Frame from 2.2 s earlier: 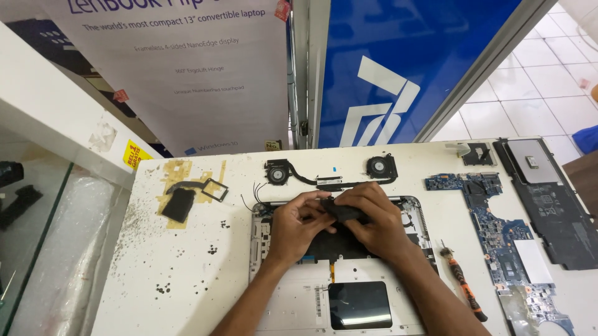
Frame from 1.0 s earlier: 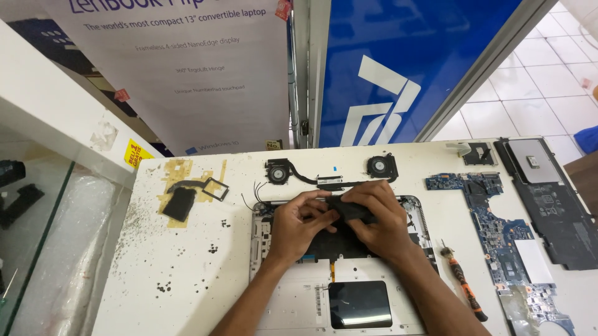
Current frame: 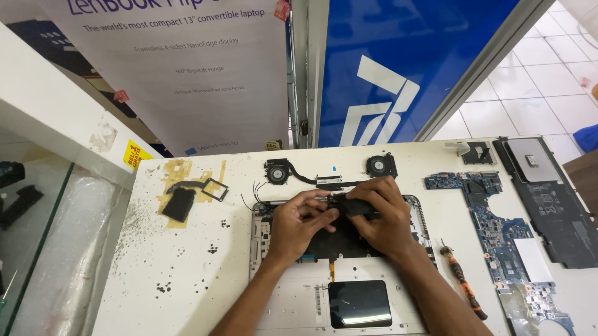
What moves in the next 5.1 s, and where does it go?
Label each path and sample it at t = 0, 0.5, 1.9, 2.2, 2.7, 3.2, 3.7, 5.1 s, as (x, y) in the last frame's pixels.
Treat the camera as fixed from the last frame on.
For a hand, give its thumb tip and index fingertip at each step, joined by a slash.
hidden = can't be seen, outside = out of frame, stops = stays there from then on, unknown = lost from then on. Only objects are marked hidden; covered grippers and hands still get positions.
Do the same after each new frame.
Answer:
black cleaning sponge: (357, 206) (354, 206) (355, 204) (343, 209) (345, 208) (349, 206) stops
right hand: (346, 200)/(347, 198) (344, 202)/(345, 198) (347, 200)/(345, 195) (342, 207)/(334, 201) (337, 208)/(333, 201) (341, 205)/(340, 200) (340, 205)/(344, 200) (343, 203)/(345, 198)

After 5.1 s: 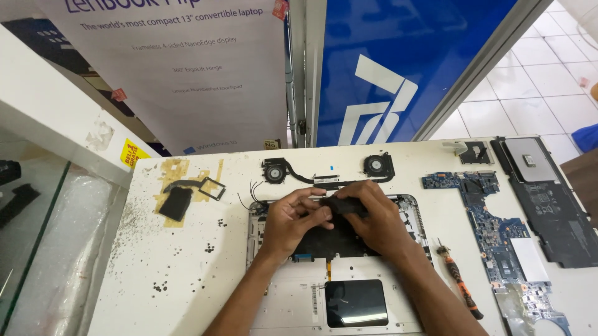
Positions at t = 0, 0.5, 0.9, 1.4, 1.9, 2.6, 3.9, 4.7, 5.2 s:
black cleaning sponge: (347, 205) (341, 210) (346, 208) (359, 196) (346, 208) (352, 199) (357, 196) (354, 197) (340, 217)
left hand: (331, 212)/(325, 192) (335, 219)/(325, 192) (331, 220)/(329, 190) (316, 206)/(317, 183) (324, 208)/(323, 190) (326, 214)/(327, 200) (323, 210)/(323, 198) (322, 212)/(322, 200) (319, 199)/(311, 196)
right hand: (339, 203)/(341, 198) (334, 207)/(333, 202) (339, 205)/(341, 200) (351, 194)/(353, 188) (344, 200)/(336, 199) (352, 197)/(336, 198) (357, 194)/(342, 197) (353, 195)/(337, 193) (340, 216)/(325, 216)

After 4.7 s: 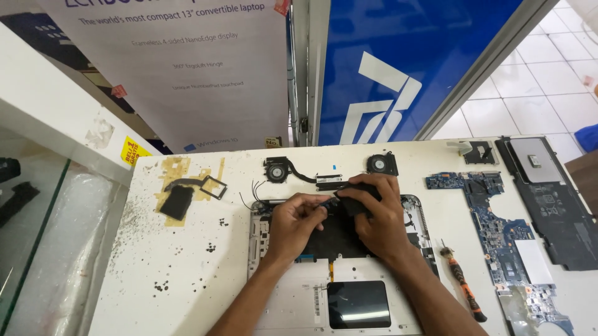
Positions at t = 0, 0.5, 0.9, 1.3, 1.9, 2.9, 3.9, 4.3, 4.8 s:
black cleaning sponge: (359, 197) (344, 217) (345, 210) (344, 212) (347, 203) (349, 203) (350, 212) (353, 209) (356, 208)
left hand: (325, 211)/(326, 199) (323, 198)/(314, 196) (325, 205)/(325, 185) (335, 222)/(330, 184) (333, 216)/(327, 185) stops
right hand: (357, 195)/(341, 193) (344, 216)/(329, 216) (336, 212)/(329, 202) (339, 208)/(330, 201) (350, 198)/(335, 199) (351, 197)/(336, 196) (344, 209)/(336, 206) (349, 208)/(341, 204) (351, 205)/(343, 202)

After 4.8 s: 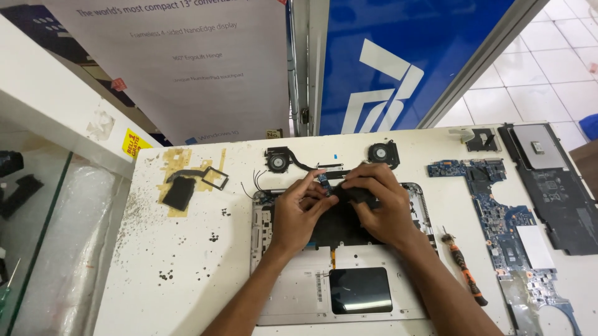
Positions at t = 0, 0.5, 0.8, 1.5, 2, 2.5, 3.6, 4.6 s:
black cleaning sponge: (357, 195) (421, 167) (430, 164) (432, 159) (528, 176) (377, 189) (324, 230) (320, 223)
small blue circuit board: (324, 184) (268, 161) (237, 163) (168, 164) (165, 164) (309, 178) (321, 191) hidden
left hand: (335, 199)/(324, 171) (285, 174)/(260, 151) (255, 169)/(224, 152) (187, 162)/(153, 159) (182, 163)/(150, 160) (321, 191)/(302, 166) (329, 204)/(320, 182) (318, 218)/(315, 183)
right hand: (352, 191)/(344, 189) (418, 155)/(416, 155) (430, 154)/(429, 151) (437, 153)/(441, 153) (528, 178)/(546, 174) (373, 188)/(371, 178) (319, 256)/(295, 245) (294, 243)/(295, 233)

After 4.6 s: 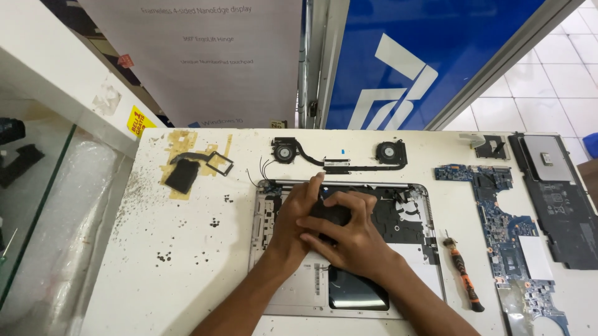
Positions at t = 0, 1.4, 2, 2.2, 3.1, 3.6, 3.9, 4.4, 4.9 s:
black cleaning sponge: (329, 216) (325, 219) (340, 206) (351, 203) (360, 195) (364, 189) (368, 189) (365, 193) (364, 194)
small blue circuit board: hidden hidden (327, 183) (331, 184) (331, 181) (339, 184) stops
left hand: (325, 211)/(325, 176) (315, 200)/(309, 174) (330, 203)/(328, 172) (340, 201)/(329, 171) (345, 198)/(330, 168) (350, 203)/(339, 170) (350, 203)/(342, 170) (348, 203)/(340, 171) (353, 208)/(348, 175)
right hand: (301, 234)/(303, 224) (309, 237)/(308, 235) (356, 203)/(332, 195) (359, 194)/(343, 186) (352, 190)/(350, 187) (370, 190)/(360, 180) (368, 186)/(367, 179) (361, 191)/(358, 185) (367, 195)/(360, 185)

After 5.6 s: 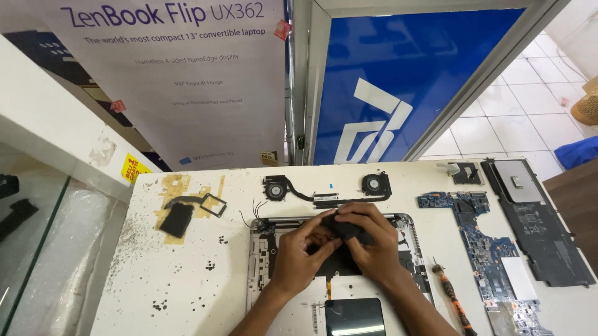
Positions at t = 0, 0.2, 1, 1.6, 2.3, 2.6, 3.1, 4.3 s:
black cleaning sponge: (347, 229) (361, 217) (352, 226) (360, 216) (357, 219) (353, 226) (346, 237) (359, 224)
left hand: (340, 243)/(334, 209) (339, 241)/(331, 209) (338, 242)/(332, 210) (341, 244)/(334, 210) (340, 241)/(332, 213) (343, 245)/(334, 216) (345, 247)/(335, 224) (341, 245)/(332, 214)
right hand: (347, 225)/(337, 218) (361, 216)/(355, 206) (358, 223)/(350, 213) (360, 214)/(354, 206) (361, 219)/(352, 209) (354, 221)/(347, 213) (356, 232)/(339, 223) (373, 232)/(352, 213)

